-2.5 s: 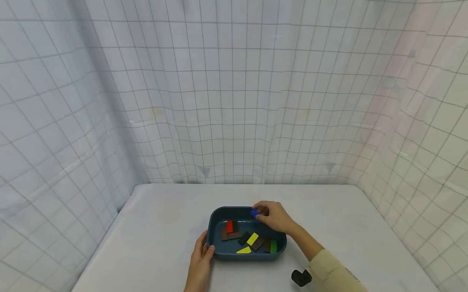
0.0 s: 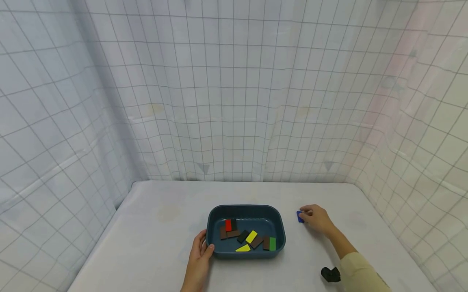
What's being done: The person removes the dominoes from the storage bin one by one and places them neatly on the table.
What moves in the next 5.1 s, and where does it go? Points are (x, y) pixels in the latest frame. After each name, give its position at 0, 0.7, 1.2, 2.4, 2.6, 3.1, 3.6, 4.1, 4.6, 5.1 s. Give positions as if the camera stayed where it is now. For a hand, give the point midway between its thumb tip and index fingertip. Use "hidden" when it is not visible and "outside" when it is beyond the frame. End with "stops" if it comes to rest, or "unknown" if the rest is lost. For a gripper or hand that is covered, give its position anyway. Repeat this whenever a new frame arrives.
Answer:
black domino: (243, 236) (243, 236) (243, 236) (243, 236) (243, 236) (242, 235) (241, 226) (247, 213) (257, 203) (276, 200)
right hand: (292, 212) (279, 202) (267, 202) (235, 226) (233, 232) (234, 235) (234, 227) (237, 214) (248, 203) (267, 200)

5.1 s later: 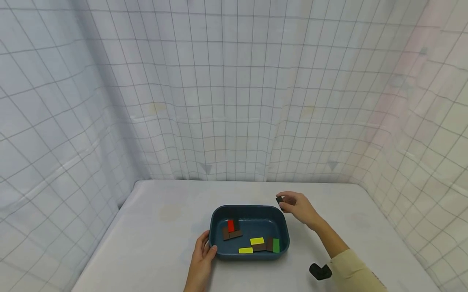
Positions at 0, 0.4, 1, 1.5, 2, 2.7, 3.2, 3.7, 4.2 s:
black domino: (279, 201) (291, 203) (305, 208) (313, 215) (313, 217) stops
right hand: (270, 201) (282, 201) (296, 206) (302, 213) (303, 215) (301, 211) (289, 204) (273, 202) (255, 209)

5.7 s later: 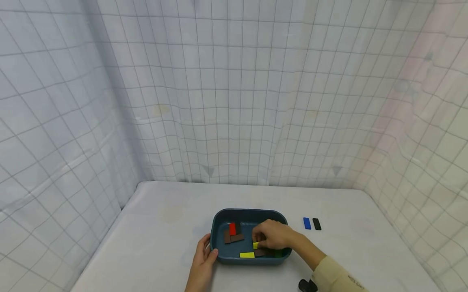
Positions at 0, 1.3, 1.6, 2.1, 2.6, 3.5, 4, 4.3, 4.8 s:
yellow domino: (257, 245) (263, 216) (267, 212) (289, 210) (308, 212) (328, 223) (326, 224) (326, 224) hidden
right hand: (248, 244) (256, 214) (260, 210) (281, 208) (301, 209) (322, 221) (321, 224) (322, 222) (311, 210)

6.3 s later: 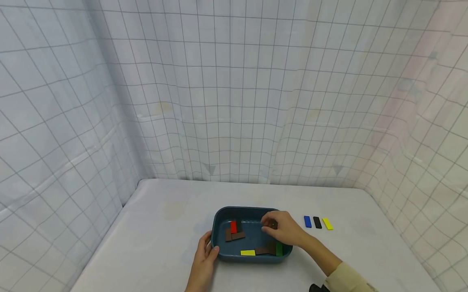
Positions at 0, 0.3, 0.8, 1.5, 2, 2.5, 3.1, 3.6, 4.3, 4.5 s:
yellow domino: (248, 252) (248, 252) (248, 252) (247, 242) (246, 233) (253, 215) (278, 208) (307, 209) (330, 214) (335, 220)
right hand: (254, 227) (246, 233) (238, 248) (240, 242) (240, 233) (246, 215) (270, 208) (299, 209) (323, 217) (328, 220)

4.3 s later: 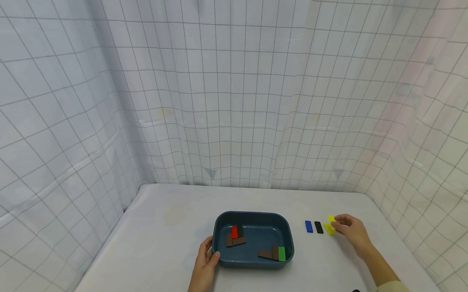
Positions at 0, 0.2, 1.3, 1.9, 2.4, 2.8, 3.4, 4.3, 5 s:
yellow domino: (332, 219) (337, 225) (339, 229) stops
right hand: (324, 222) (330, 225) (333, 229) (335, 227) (319, 220) (302, 217) (280, 218) (249, 248) (251, 254)

